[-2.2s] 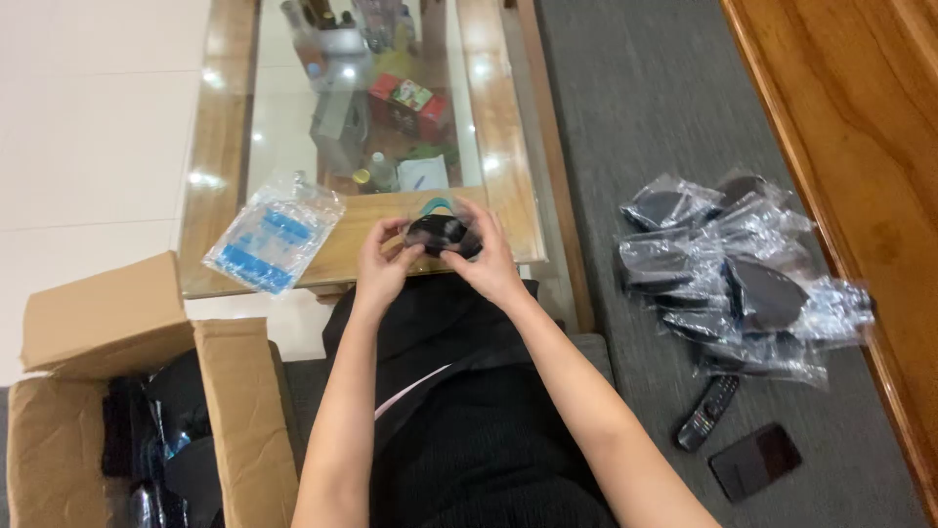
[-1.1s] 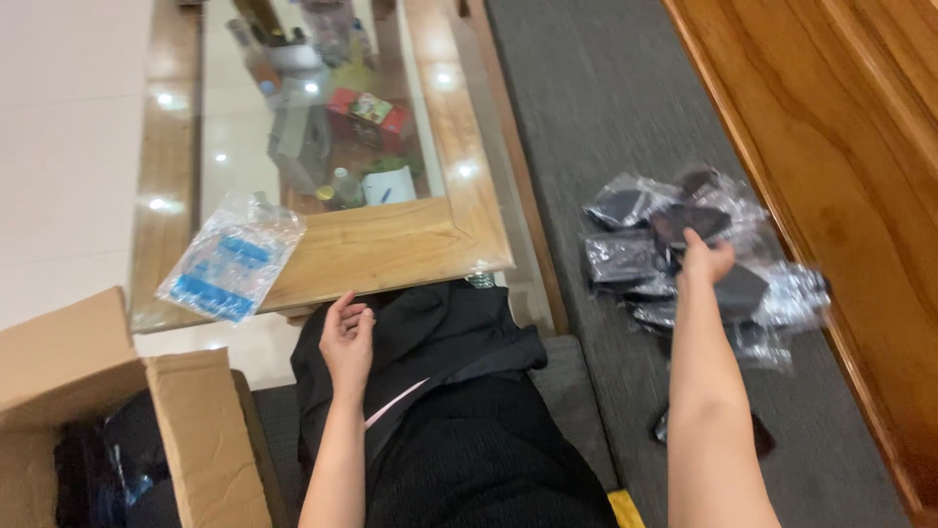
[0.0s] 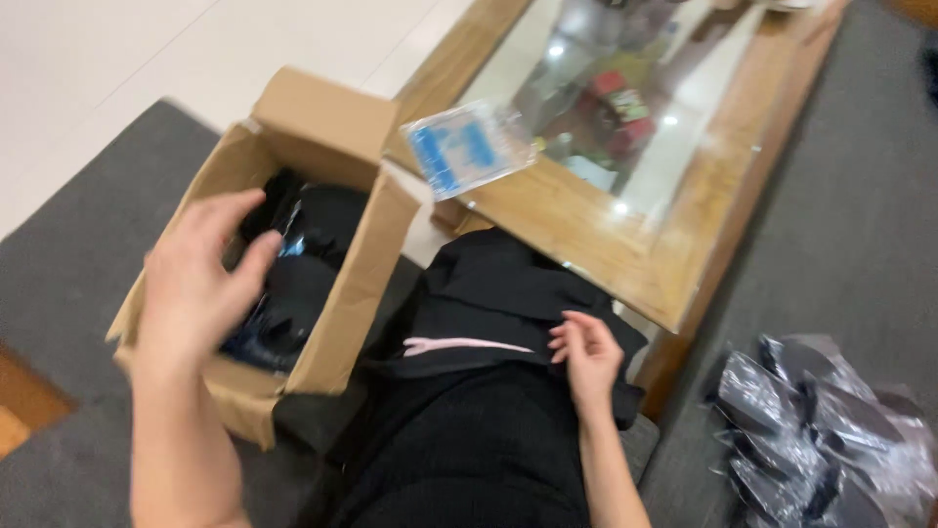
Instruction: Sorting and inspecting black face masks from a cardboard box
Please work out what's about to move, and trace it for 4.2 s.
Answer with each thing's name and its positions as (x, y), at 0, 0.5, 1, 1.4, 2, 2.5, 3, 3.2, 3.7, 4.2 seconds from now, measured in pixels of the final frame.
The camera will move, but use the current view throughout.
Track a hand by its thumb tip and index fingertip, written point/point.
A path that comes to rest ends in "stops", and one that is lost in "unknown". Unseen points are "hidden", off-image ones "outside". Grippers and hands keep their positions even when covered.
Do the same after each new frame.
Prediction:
stack of black face masks: (300, 290) (310, 300) (312, 296) (312, 298) (347, 223) (607, 253) (608, 254) (612, 254) (616, 245) (562, 264)
left hand: (274, 240)/(261, 195) (304, 300)/(313, 259) (308, 314)/(314, 263) (302, 313)/(302, 270) (324, 251)/(323, 205) (600, 264)/(629, 211) (597, 270)/(627, 229) (595, 263)/(636, 231) (601, 299)/(590, 282) (569, 285)/(552, 264)
right hand: (568, 325)/(568, 313) (548, 337)/(544, 324) (553, 339)/(548, 328) (551, 341)/(545, 328) (555, 317)/(547, 309) (602, 271)/(622, 248) (613, 272)/(627, 254) (615, 274)/(629, 255) (616, 266)/(650, 254) (582, 293)/(629, 270)

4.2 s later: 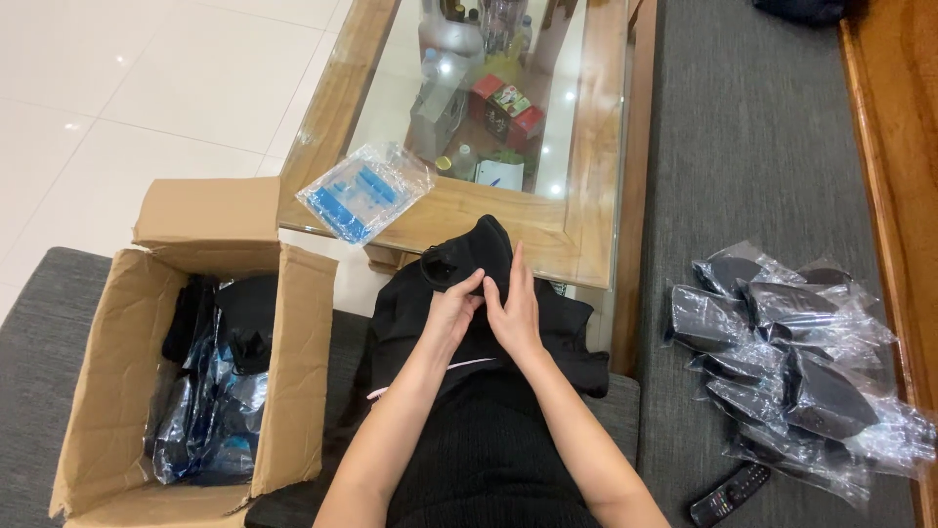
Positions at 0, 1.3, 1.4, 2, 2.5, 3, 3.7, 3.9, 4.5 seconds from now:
stack of black face masks: (469, 257) (449, 259) (449, 260) (452, 261) (453, 262) (455, 260) (459, 267) (455, 268) (448, 266)
left hand: (485, 273)/(466, 259) (464, 278)/(447, 258) (464, 280)/(448, 261) (465, 281)/(449, 262) (464, 279)/(449, 262) (465, 274)/(449, 257) (482, 284)/(460, 262) stops
right hand: (487, 279)/(521, 240) (545, 252)/(549, 249) (548, 253)/(556, 249) (536, 258)/(545, 242) (537, 260)/(546, 241) (537, 258)/(545, 241) (480, 246)/(483, 223) (482, 251)/(482, 241) (492, 268)/(492, 261)

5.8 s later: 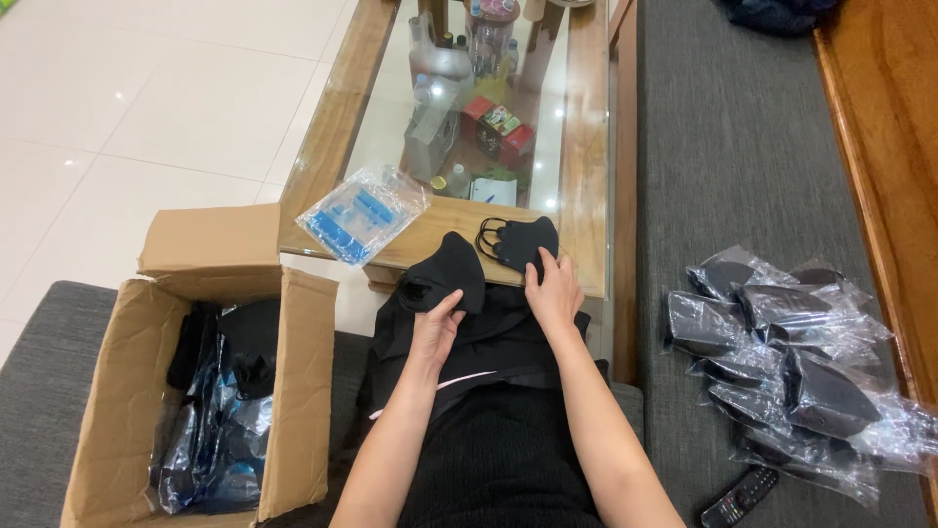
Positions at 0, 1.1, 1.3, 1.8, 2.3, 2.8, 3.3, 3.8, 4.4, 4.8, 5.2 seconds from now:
black face mask: hidden hidden hidden hidden (457, 268) (527, 242) stops
left hand: (463, 295)/(445, 278) (462, 290)/(449, 272) (470, 292)/(453, 272) (475, 295)/(457, 273) (475, 298)/(454, 277) (462, 294)/(443, 276) (464, 297)/(444, 278) (465, 296)/(445, 276) (463, 290)/(445, 273) (471, 295)/(452, 275) (483, 300)/(460, 277)
right hand: (531, 263)/(541, 251) (517, 252)/(513, 240) (483, 257)/(481, 243) (473, 266)/(474, 257) (479, 283)/(482, 275) (540, 268)/(542, 266) (544, 269)/(562, 251) (543, 269)/(552, 252) (545, 266)/(555, 249) (512, 263)/(508, 250) (475, 262)/(475, 244)

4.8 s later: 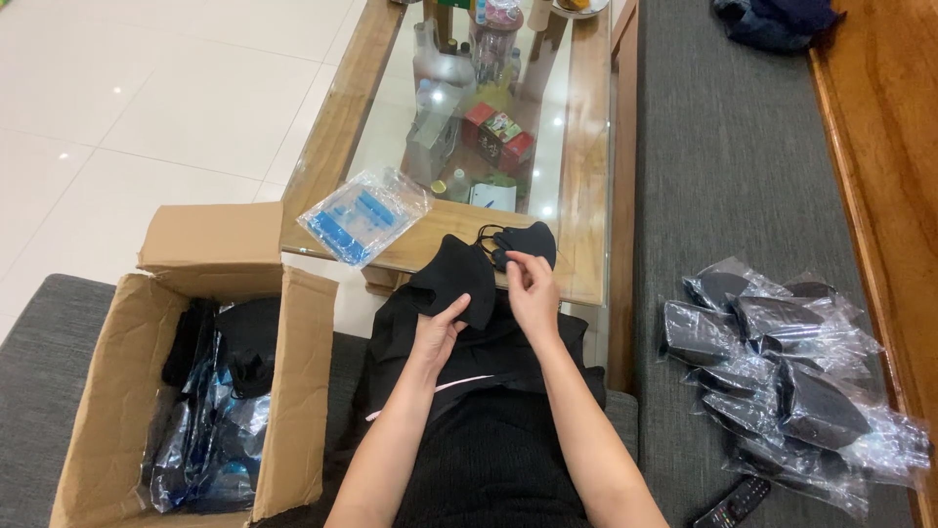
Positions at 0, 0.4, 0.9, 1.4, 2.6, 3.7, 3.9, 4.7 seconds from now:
black face mask: hidden hidden (457, 271) (469, 275) (528, 249) stops
right hand: (511, 267)/(507, 254) (475, 264)/(475, 246) (473, 291)/(475, 281) (492, 279)/(493, 271) (540, 275)/(546, 257) (548, 270)/(554, 252) (528, 267)/(523, 254) (479, 267)/(479, 257)

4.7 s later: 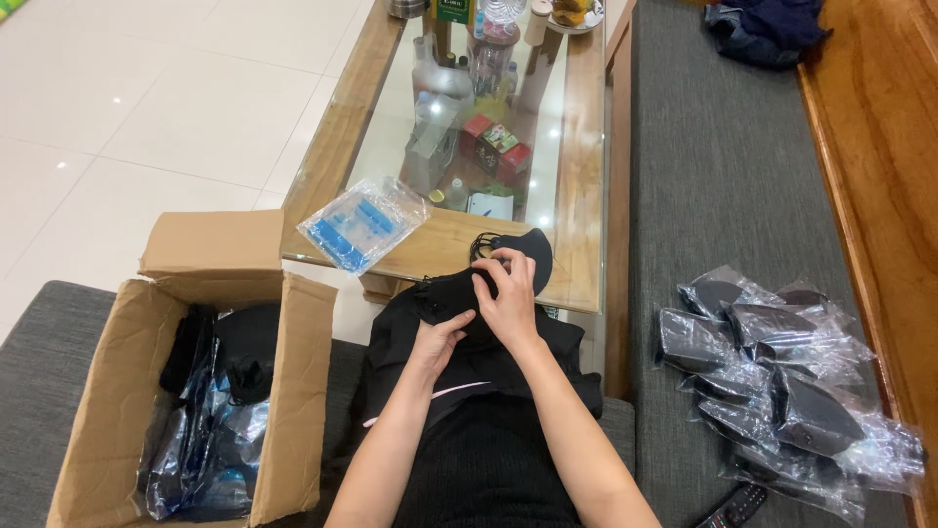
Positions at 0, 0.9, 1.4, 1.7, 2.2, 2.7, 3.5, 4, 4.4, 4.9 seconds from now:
black face mask: hidden (460, 285) (518, 249) (526, 257) stops
left hand: (478, 313)/(458, 288) (468, 309)/(446, 284) (455, 302)/(441, 288) (458, 304)/(442, 287) (460, 308)/(442, 287) (461, 310)/(441, 287) (465, 307)/(447, 283) (468, 309)/(447, 285) stops
right hand: (475, 274)/(475, 265) (479, 297)/(476, 290) (535, 270)/(539, 263) (545, 276)/(552, 266) (533, 276)/(549, 255) (529, 276)/(542, 260) (473, 301)/(498, 264) (479, 298)/(499, 267) (476, 282)/(482, 257) (478, 282)/(481, 272)

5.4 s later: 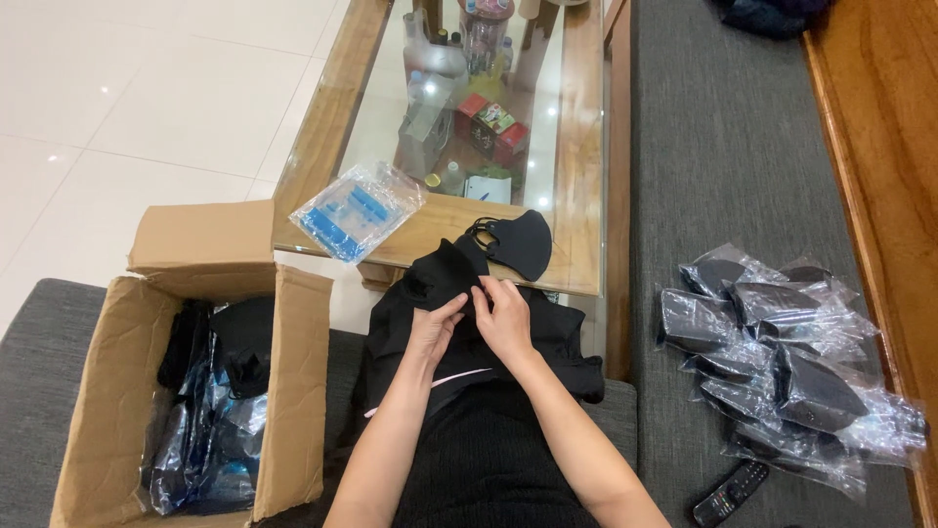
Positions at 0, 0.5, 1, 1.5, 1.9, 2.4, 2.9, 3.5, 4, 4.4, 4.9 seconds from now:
black face mask: (459, 267) (477, 253) (516, 235) (519, 240) stops
black face mask: hidden hidden hidden hidden hidden hidden hidden hidden hidden (454, 269) (481, 246)
left hand: (468, 299)/(446, 273) (462, 295)/(439, 271) (451, 291)/(434, 274) (458, 298)/(438, 276) (460, 298)/(438, 274) (462, 297)/(441, 273) (462, 296)/(441, 272) (475, 303)/(455, 276) (471, 300)/(453, 277) (464, 296)/(444, 274) (457, 292)/(437, 272)
right hand: (476, 289)/(475, 283) (500, 266)/(499, 263) (527, 256)/(527, 251) (533, 259)/(549, 243) (530, 261)/(541, 242) (518, 259)/(521, 245) (473, 288)/(486, 255) (476, 268)/(478, 242) (471, 277)/(474, 268) (473, 288)/(474, 279) (509, 263)/(510, 257)

